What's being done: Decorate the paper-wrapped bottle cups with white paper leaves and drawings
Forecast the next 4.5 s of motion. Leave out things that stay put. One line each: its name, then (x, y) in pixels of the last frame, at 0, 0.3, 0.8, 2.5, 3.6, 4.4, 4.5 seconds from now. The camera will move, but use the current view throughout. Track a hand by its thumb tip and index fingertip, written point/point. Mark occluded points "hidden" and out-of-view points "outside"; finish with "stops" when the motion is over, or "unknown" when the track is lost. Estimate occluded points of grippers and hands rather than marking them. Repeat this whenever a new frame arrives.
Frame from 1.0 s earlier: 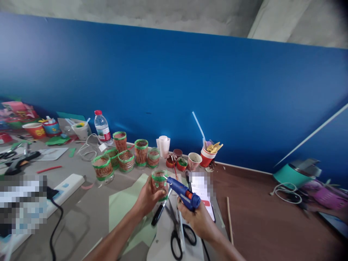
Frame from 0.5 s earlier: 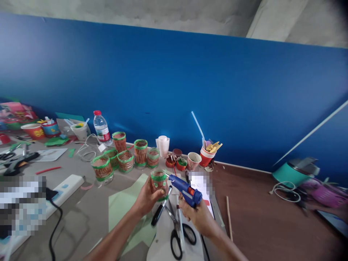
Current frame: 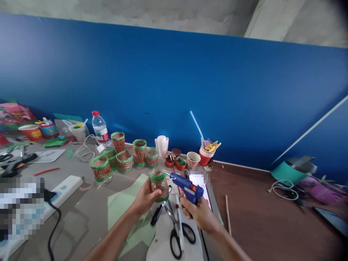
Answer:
brown paper-wrapped bottle cup with green trim: (159, 186) (160, 186) hidden (156, 178) stops
blue hot glue gun: (188, 188) (189, 185) (190, 186) (180, 200) (176, 202) (178, 199) (178, 198)
right hand: (177, 197)/(183, 200) (179, 194)/(186, 199) (183, 197)/(180, 195) (173, 214)/(173, 208) (178, 213)/(175, 212) (176, 207)/(178, 209) (177, 206)/(179, 210)

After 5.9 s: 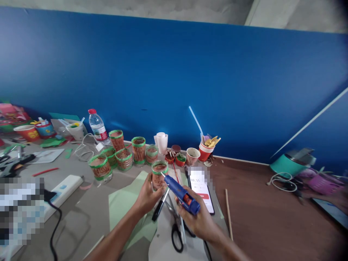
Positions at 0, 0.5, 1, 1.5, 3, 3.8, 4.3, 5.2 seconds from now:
brown paper-wrapped bottle cup with green trim: (159, 175) (159, 175) (160, 175) (159, 176) (159, 175) (160, 176) (152, 168) (149, 164)
blue hot glue gun: (182, 194) (182, 190) (187, 186) (187, 189) (183, 191) (188, 185) (184, 183) (185, 194)
left hand: (163, 186)/(161, 175) (163, 186)/(161, 176) (164, 185)/(161, 173) (163, 186)/(161, 174) (163, 186)/(161, 175) (165, 185)/(163, 173) (158, 176)/(153, 168) (155, 174)/(149, 167)
right hand: (176, 208)/(177, 204) (178, 199)/(181, 201) (178, 195)/(181, 198) (179, 199)/(180, 200) (177, 200)/(180, 203) (180, 193)/(182, 200) (183, 196)/(180, 190) (162, 221)/(159, 216)

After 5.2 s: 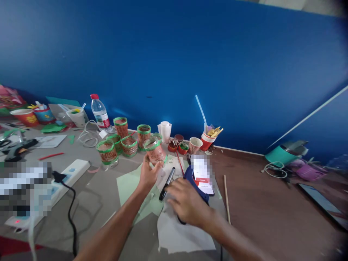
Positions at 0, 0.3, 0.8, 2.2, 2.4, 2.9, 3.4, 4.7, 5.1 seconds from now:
brown paper-wrapped bottle cup with green trim: (155, 151) (153, 150) (157, 151) (171, 164) (171, 165) (172, 166) (174, 168) (177, 169) (178, 171)
pale paper leaf cutout: hidden hidden (173, 182) (192, 150) (184, 152) (183, 154) (181, 153) (189, 161) (194, 159)
left hand: (161, 160)/(155, 154) (159, 158)/(153, 153) (162, 161)/(157, 155) (173, 174)/(167, 162) (174, 174)/(168, 162) (175, 173)/(171, 161) (176, 174)/(174, 165) (179, 177)/(176, 166) (181, 179)/(178, 168)
right hand: (169, 199)/(166, 196) (149, 210)/(146, 204) (175, 179)/(171, 182) (191, 155)/(190, 154) (188, 157)/(187, 158) (188, 158)/(186, 159) (189, 158)/(189, 160) (193, 155)/(192, 155) (198, 153)/(197, 154)

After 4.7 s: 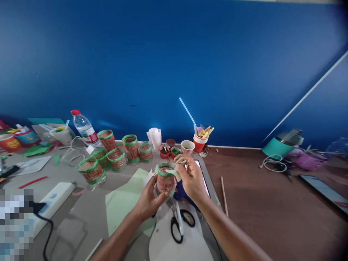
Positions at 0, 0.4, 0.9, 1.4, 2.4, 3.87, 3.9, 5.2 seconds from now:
brown paper-wrapped bottle cup with green trim: (166, 181) (168, 182) (168, 182) (168, 182) (167, 183) (169, 187) (168, 187) (169, 200)
pale paper leaf cutout: (175, 172) (179, 169) (186, 161) (199, 157) (175, 167) (169, 174) (168, 174) (165, 175)
left hand: (168, 190)/(166, 176) (170, 192)/(168, 178) (170, 192)/(168, 178) (169, 192)/(168, 178) (169, 192)/(167, 177) (159, 188)/(156, 168) (159, 188)/(157, 169) (164, 189)/(166, 187)
right hand: (178, 165)/(177, 164) (183, 162)/(182, 163) (187, 158)/(188, 156) (191, 160)/(193, 147) (178, 170)/(177, 173) (174, 177)/(175, 181) (173, 177)/(175, 182) (170, 179)/(167, 182)

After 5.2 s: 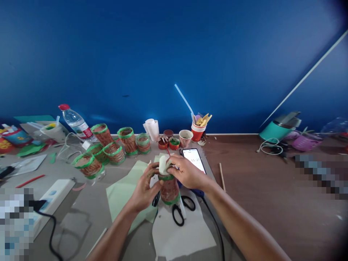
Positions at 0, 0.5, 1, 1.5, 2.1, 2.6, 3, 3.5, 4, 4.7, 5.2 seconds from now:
brown paper-wrapped bottle cup with green trim: (169, 188) (172, 190) (155, 182) (145, 168) (146, 170) (145, 171) (138, 167) (136, 165) (137, 169) (130, 173) (130, 173)
pale paper leaf cutout: (164, 165) (163, 168) (163, 170) (160, 175) (160, 170) (162, 166) (164, 165) (162, 165) (156, 164) (150, 163) (150, 163)
left hand: (163, 178)/(165, 176) (162, 176)/(164, 180) (143, 168)/(145, 172) (140, 166)/(143, 164) (138, 165)/(143, 162) (150, 169)/(142, 155) (133, 160)/(123, 152) (143, 162)/(126, 151) (128, 164)/(133, 156) (117, 165)/(127, 154) (117, 167)/(126, 153)
right hand: (168, 169)/(166, 171) (170, 172)/(165, 174) (166, 174)/(162, 176) (161, 178)/(156, 172) (162, 176)/(157, 170) (167, 167)/(162, 163) stops

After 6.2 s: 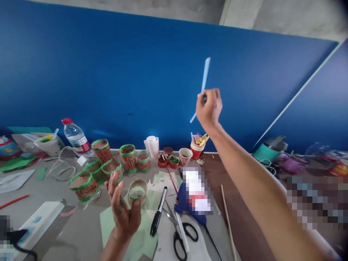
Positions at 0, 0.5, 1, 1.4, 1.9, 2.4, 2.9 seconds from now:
blue hot glue gun: (183, 202) (183, 202) (183, 202) (183, 202) (183, 202) (183, 202) (202, 188)
long translucent glue stick: (203, 91) (200, 182) (152, 184) (157, 171) (188, 191) (226, 210) (218, 204)
right hand: (201, 96)/(199, 95) (178, 169)/(179, 169) (125, 187)/(133, 187) (149, 171)/(144, 163) (181, 195)/(186, 194) (195, 215)/(185, 194) (196, 198)/(197, 184)

